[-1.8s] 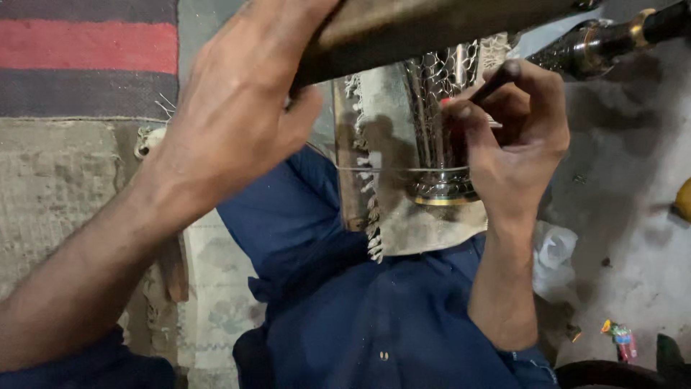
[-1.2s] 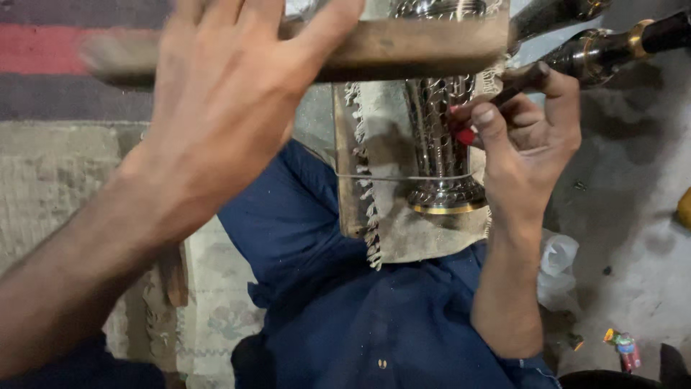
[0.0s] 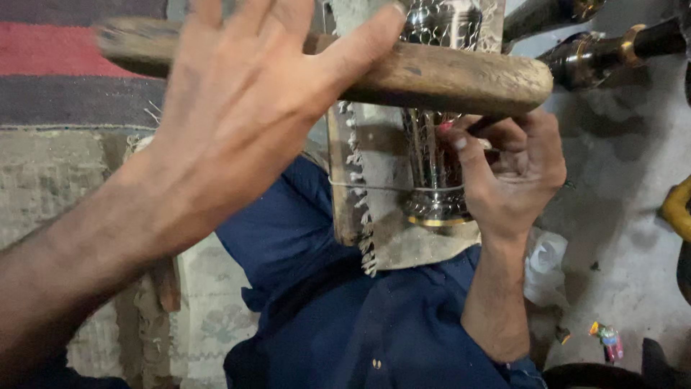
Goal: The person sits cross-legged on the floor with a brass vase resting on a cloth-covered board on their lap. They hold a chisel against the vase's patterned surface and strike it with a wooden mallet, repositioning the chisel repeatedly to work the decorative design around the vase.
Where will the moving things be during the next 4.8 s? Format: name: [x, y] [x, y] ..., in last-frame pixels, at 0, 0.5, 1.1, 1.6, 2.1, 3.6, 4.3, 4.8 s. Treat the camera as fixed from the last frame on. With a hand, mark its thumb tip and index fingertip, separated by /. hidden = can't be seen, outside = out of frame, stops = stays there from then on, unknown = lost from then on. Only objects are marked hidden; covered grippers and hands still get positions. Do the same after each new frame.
wooden mallet stick: [324, 67] [406, 34] [384, 25] [346, 33] [369, 38] [405, 21] [387, 1] [378, 7]
dark metal chisel: [480, 126] [480, 123] [480, 123] [488, 116] [498, 111] [473, 118] [472, 116] [471, 112]
left hand: [321, 72]/[388, 2] [329, 62]/outside [315, 43]/[358, 12] [320, 38]/[364, 7] [324, 81]/outside [343, 52]/outside [336, 15]/outside [341, 14]/outside
right hand: [466, 131]/[498, 114] [462, 131]/[492, 111] [465, 129]/[491, 111] [466, 121]/[505, 95] [478, 124]/[506, 88] [459, 129]/[480, 103] [457, 129]/[486, 90] [455, 125]/[480, 94]

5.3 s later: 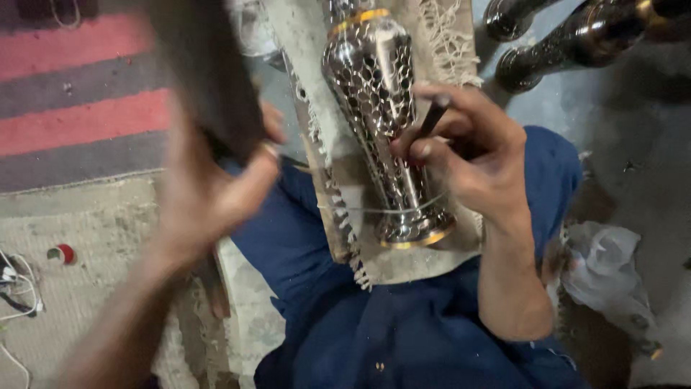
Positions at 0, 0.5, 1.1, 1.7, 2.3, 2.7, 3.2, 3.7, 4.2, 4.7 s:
wooden mallet stick: [211, 81] [298, 80] [287, 94] [306, 66] [294, 40] [279, 62] [204, 87] [280, 146] [264, 162] [264, 162]
dark metal chisel: [425, 124] [423, 128] [419, 132] [418, 131] [414, 129] [413, 123] [493, 84] [533, 67] hidden hidden
left hand: [270, 147]/[238, 81] [270, 138]/[266, 60] [255, 102]/[304, 37] [267, 80]/outside [261, 90]/[307, 7] [246, 85]/[288, 10] [217, 139]/[198, 95] [277, 184]/[271, 141] [347, 129]/[303, 55] [419, 245]/[444, 229]
right hand: [415, 144]/[423, 93] [412, 144]/[428, 102] [406, 147]/[422, 113] [404, 149]/[418, 101] [408, 147]/[413, 104] [407, 142]/[416, 95] [486, 91]/[491, 79] [506, 49]/[526, 67] [520, 224]/[506, 255] [459, 286]/[452, 307]

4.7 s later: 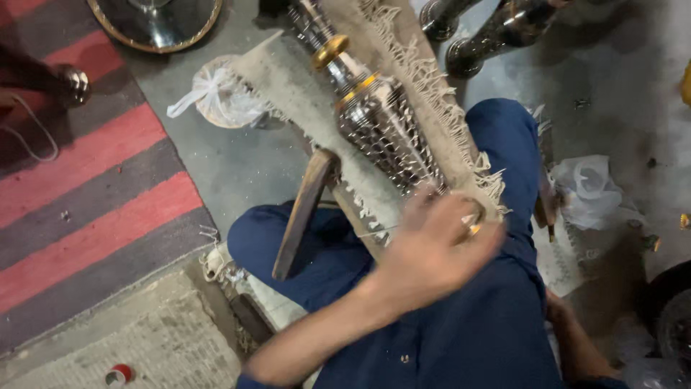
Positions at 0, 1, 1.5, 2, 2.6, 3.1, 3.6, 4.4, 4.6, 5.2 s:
wooden mallet stick: [303, 214] [303, 214] [303, 214] [303, 214] [303, 214] [307, 211] [334, 195] [344, 187] [345, 184] [328, 172]
dark metal chisel: hidden hidden [565, 135] [512, 111] [446, 139] [426, 151] stops
honeycomb-patterned brass vase: [383, 132] [383, 132] [383, 132] [395, 136] [408, 152] stops
left hand: [473, 240]/[490, 221] outside outside [428, 255]/[452, 219] [406, 255]/[402, 230] [330, 240]/[307, 220] [323, 235]/[311, 179] [323, 224]/[321, 164] [325, 218]/[326, 162] [313, 206]/[309, 147]
right hand: [489, 256]/[490, 276] [573, 203]/[586, 197] [562, 139]/[554, 129] [504, 117]/[502, 99] [441, 158]/[435, 127] [423, 160]/[412, 130] [423, 158]/[418, 127] [423, 159]/[419, 130] [422, 160]/[416, 130] [424, 160]/[411, 134]

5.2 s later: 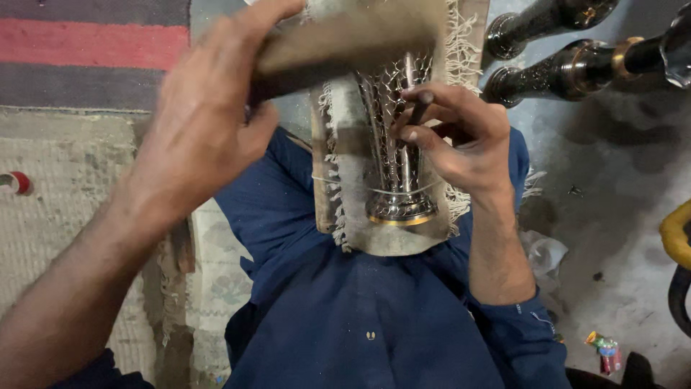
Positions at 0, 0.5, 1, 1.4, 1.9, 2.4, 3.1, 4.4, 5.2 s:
wooden mallet stick: [302, 59] [279, 70] [252, 42] [241, 87] [311, 91] [309, 100] [291, 93] [218, 56] [247, 141]
dark metal chisel: [416, 115] [414, 114] [406, 108] [420, 122] [416, 126] [416, 130] [416, 130] [392, 119] [401, 131]
left hand: [272, 94]/[293, 8] [261, 90]/[302, 17] [265, 93]/[291, 29] [311, 133]/[290, 74] [283, 133]/[282, 67] [283, 127]/[308, 54] [273, 97]/[296, 52] [266, 95]/[276, 39] [291, 185]/[271, 142]
right hand: [408, 128]/[410, 91] [405, 125]/[415, 88] [405, 128]/[411, 92] [417, 138]/[424, 101] [409, 137]/[423, 101] [408, 137]/[424, 100] [407, 138]/[415, 107] [400, 135]/[405, 98] [413, 151]/[403, 120]

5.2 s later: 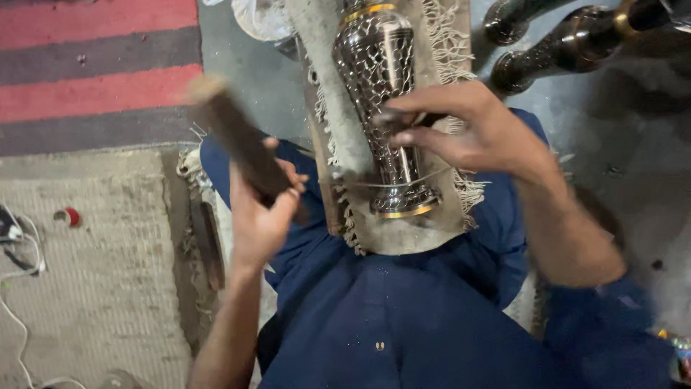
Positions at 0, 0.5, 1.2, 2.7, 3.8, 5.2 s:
wooden mallet stick: [248, 151] [283, 197] [267, 182] [289, 160] [236, 160] [286, 127]
dark metal chisel: [389, 122] [369, 130] [371, 142] [371, 126] [371, 130] [494, 63]
left hand: [294, 190]/[271, 150] [306, 229]/[281, 199] [287, 212]/[248, 176] [277, 191]/[251, 158] [266, 179]/[251, 148] [293, 149]/[281, 94]
right hand: [404, 141]/[389, 110] [392, 140]/[358, 115] [395, 147]/[358, 130] [393, 136]/[368, 112] [393, 139]/[366, 122] [482, 65]/[498, 55]

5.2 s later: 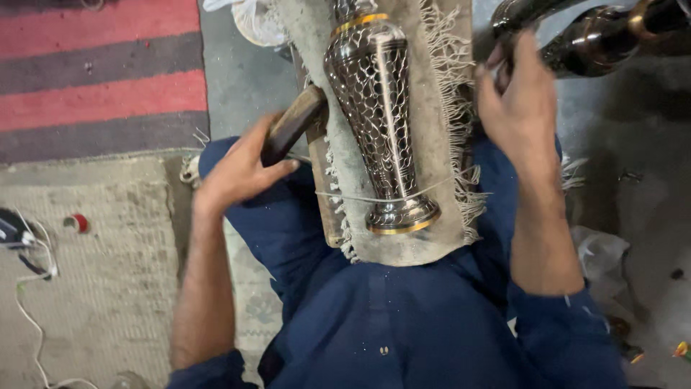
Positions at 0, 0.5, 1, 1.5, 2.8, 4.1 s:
wooden mallet stick: [283, 135] [273, 147] [273, 147] [278, 133] [256, 132] [295, 101]
dark metal chisel: [499, 67] [534, 138] [473, 150] [403, 147] [412, 151] [411, 147]
honeycomb-patterned brass vase: [374, 95] [370, 97] [341, 108] [298, 124] stops
left hand: [290, 158]/[277, 102] [452, 220]/[462, 199] [386, 220]/[388, 211] [276, 179]/[263, 140] [226, 129]/[240, 103] [233, 118]/[242, 100]
right hand: [486, 69]/[503, 59] [525, 141]/[533, 128] [450, 156]/[474, 139] [399, 153]/[407, 131] [401, 152]/[417, 141] [405, 154]/[417, 133]

